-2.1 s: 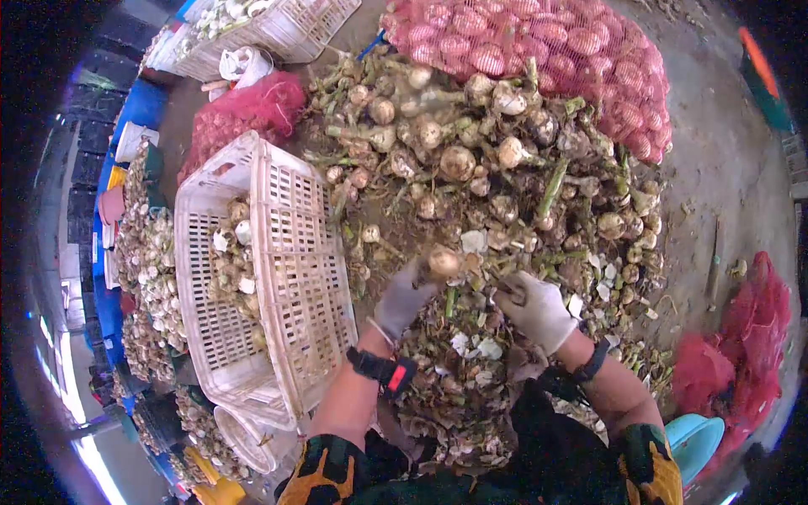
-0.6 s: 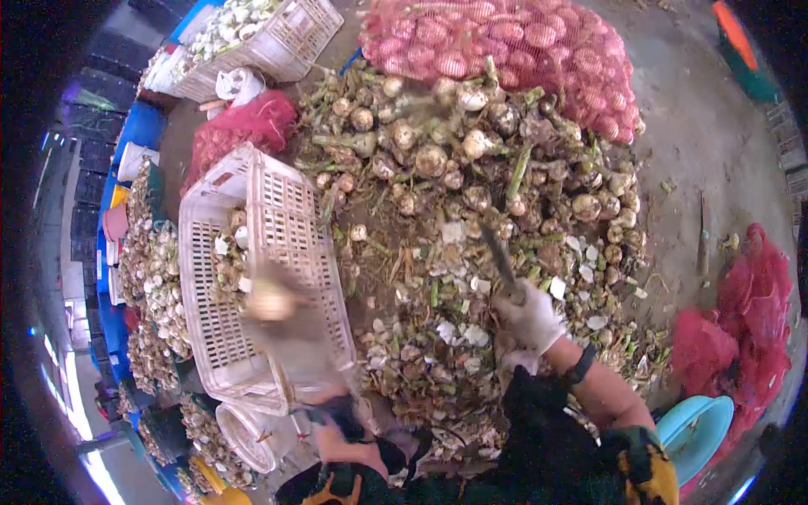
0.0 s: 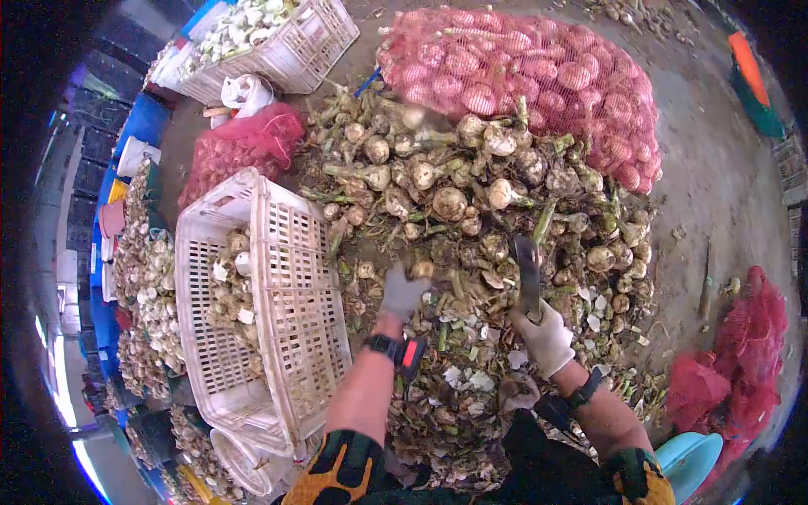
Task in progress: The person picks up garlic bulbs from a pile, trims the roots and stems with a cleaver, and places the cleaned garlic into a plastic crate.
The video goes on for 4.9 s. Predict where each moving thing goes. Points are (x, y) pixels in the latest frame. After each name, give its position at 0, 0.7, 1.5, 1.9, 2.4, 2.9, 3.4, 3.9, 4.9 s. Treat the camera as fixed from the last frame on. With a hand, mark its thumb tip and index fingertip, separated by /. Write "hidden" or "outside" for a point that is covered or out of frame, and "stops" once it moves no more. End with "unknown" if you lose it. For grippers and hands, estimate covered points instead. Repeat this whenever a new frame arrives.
steel cleaver: (528, 274) (478, 370) (532, 333) (567, 305) (523, 319) (523, 285) (450, 341) (514, 294) (551, 269)
dirty garlic bulb: (423, 269) (477, 360) (521, 451) (493, 383) (245, 333) hidden hidden hidden hidden
small garlic bulb: (366, 270) (366, 270) (366, 270) (366, 270) (366, 270) (370, 267) (451, 329) (500, 375) hidden
left hand: (432, 284)/(418, 261) (487, 390)/(477, 346) (494, 435)/(492, 399) (486, 402)/(468, 362) (224, 353)/(262, 296) (372, 275)/(362, 264) (448, 337)/(457, 326) (500, 395)/(492, 347) (411, 214)/(383, 198)
right hand: (514, 317)/(519, 312) (506, 385)/(514, 368) (486, 397)/(493, 382) (516, 378)/(507, 362) (521, 346)/(530, 336) (511, 324)/(518, 316) (483, 357)/(488, 338) (504, 345)/(499, 336) (532, 309)/(533, 302)

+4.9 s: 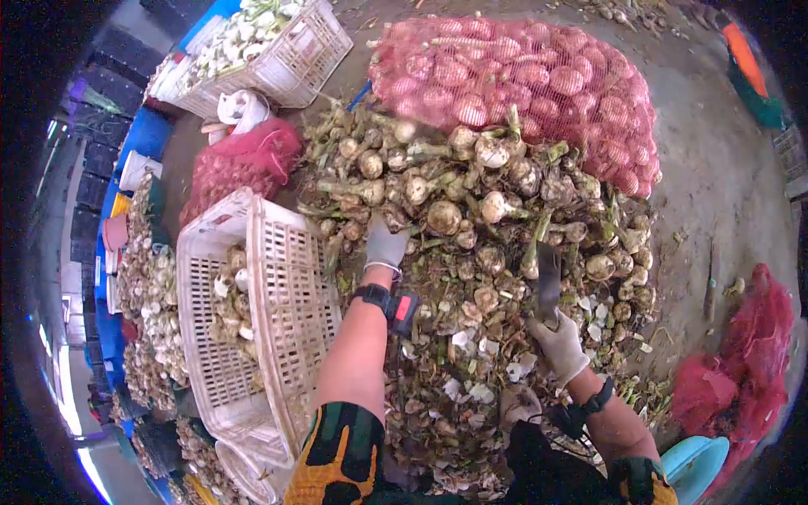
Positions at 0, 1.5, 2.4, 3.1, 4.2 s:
steel cleaver: (548, 282) (460, 361) (530, 311) (517, 277) (473, 393)
dirty garlic bulb: (395, 217) (455, 416) (271, 316) hidden hidden
garlic bulb with stem: (417, 189) (417, 189) (417, 189) (465, 297) (477, 399)
left hand: (406, 229)/(378, 213) (490, 442)/(466, 408) (289, 336)/(279, 313) (466, 307)/(438, 273) (492, 411)/(486, 380)
right hand: (529, 323)/(530, 315) (491, 384)/(503, 367) (532, 352)/(543, 344) (497, 314)/(501, 299) (504, 403)/(512, 387)

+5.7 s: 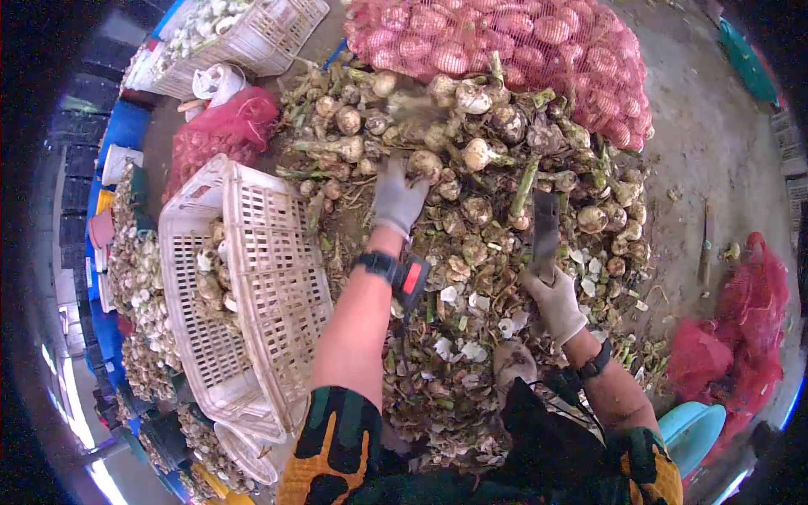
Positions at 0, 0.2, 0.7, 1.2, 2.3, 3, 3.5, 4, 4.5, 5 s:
steel cleaver: (544, 235) (542, 222) (523, 212) (557, 246) (484, 316) (499, 311) (517, 312) (522, 318) (559, 256) (550, 230)
large garlic bulb: (424, 167) (435, 172) (482, 245) (491, 261) (493, 405) (481, 390) (492, 367) (483, 350) hidden hidden
pale garlic bulb with stem: (477, 154) (477, 154) (477, 154) (477, 154) (477, 154) (477, 154) (477, 154) (477, 154) (477, 154) (507, 281)
left hand: (423, 181)/(395, 150) (441, 189)/(417, 153) (483, 286)/(473, 259) (473, 283)/(468, 249) (510, 432)/(511, 385) (489, 406)/(475, 347) (508, 394)/(481, 335) (471, 350)/(482, 326) (384, 256)/(349, 210) (507, 305)/(489, 267)
right hand: (522, 278)/(523, 269) (519, 265)/(521, 260) (498, 258)/(499, 252) (533, 283)/(535, 277) (513, 347)/(513, 327) (529, 339)/(540, 323) (523, 342)/(533, 323) (523, 349)/(529, 320) (546, 298)/(549, 291) (520, 277)/(516, 268)

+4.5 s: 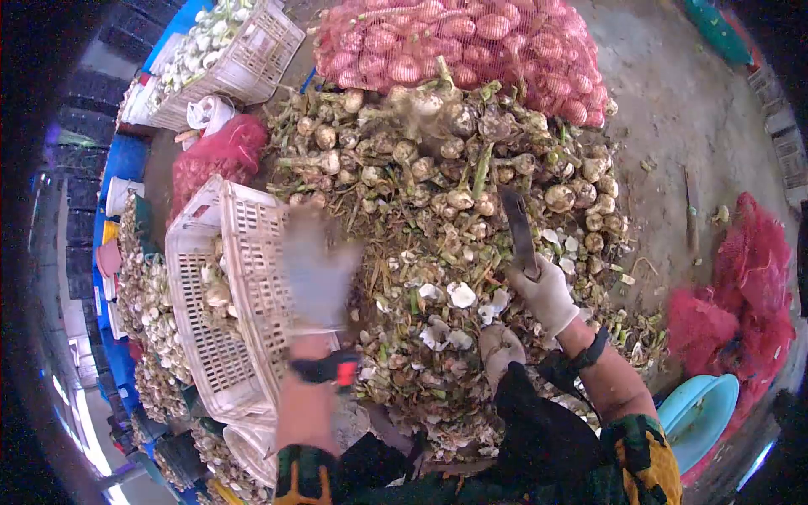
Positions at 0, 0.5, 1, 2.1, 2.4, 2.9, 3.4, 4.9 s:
steel cleaver: (519, 231) (504, 207) (456, 310) (483, 264) (517, 232) (503, 232) (477, 319) (522, 244)
pale garlic bulb with stem: (460, 199) (467, 262) (453, 292) (256, 306) hidden hidden hidden hidden
brown garlic bulb: hidden (443, 204) (443, 204) (443, 204) (445, 205) (465, 268) (448, 307) (197, 326)
left hand: (351, 243)/(317, 206) (472, 282)/(451, 249) (472, 316)/(461, 292) (234, 317)/(245, 284) (454, 223)/(447, 197) (468, 277)/(447, 252) (465, 324)/(450, 294) (288, 298)/(294, 273)
right hand: (510, 273)/(515, 266) (479, 253)/(477, 247) (492, 330)/(501, 313) (480, 311)/(489, 301) (502, 270)/(506, 264) (493, 268)/(503, 257) (481, 330)/(491, 314) (511, 288)/(518, 283)

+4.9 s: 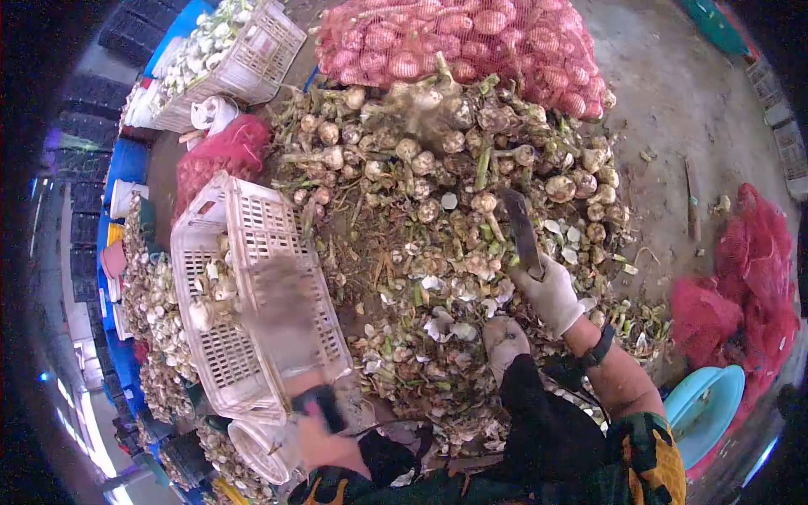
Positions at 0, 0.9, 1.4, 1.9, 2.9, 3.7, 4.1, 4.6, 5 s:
steel cleaver: (523, 232) (491, 223) (445, 321) (480, 238) (514, 220) (488, 219) (448, 311) (464, 257) (484, 250)
dirty garlic bulb: (428, 210) (455, 277) (443, 301) (458, 336) hidden hidden hidden hidden hidden
dirty garlic bulb: (420, 188) (420, 188) (420, 188) (420, 188) (413, 185) (450, 275) (446, 289) (458, 340) (459, 295)
left hand: (292, 286)/(298, 261) (467, 301)/(436, 260) (464, 319)/(457, 295) (476, 372)/(456, 301) (431, 206)/(407, 193) (467, 292)/(454, 267) (468, 313)/(448, 279) (472, 364)/(458, 300) (448, 295)/(454, 265)
right hand: (513, 275)/(521, 271) (472, 262)/(469, 262) (488, 334)/(493, 319) (473, 292)/(472, 285) (503, 263)/(509, 257) (473, 264)/(471, 262) (489, 326)/(497, 308) (473, 307)/(480, 295) (482, 297)/(492, 270)

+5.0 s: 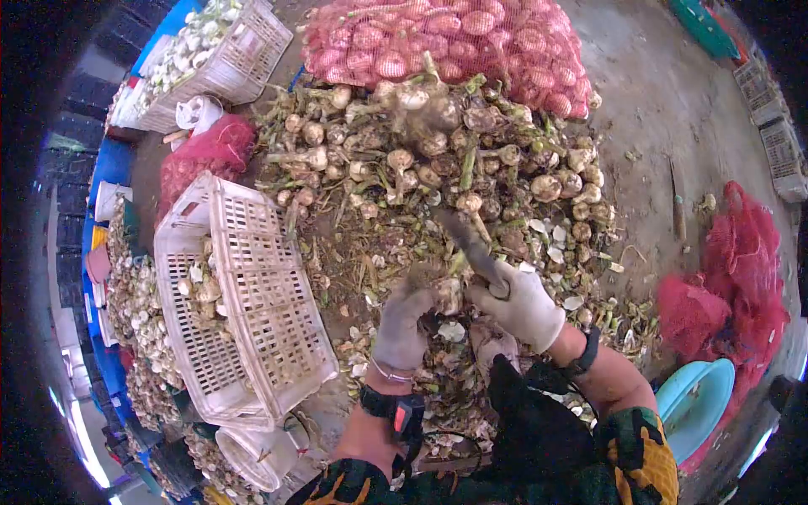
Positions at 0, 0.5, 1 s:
steel cleaver: (472, 249) (494, 211) (490, 199)
left hand: (437, 295)/(442, 265) (355, 212)/(342, 192) (408, 183)/(398, 155)
right hand: (471, 296)/(480, 269) (486, 254)/(495, 249) (482, 239)/(487, 236)

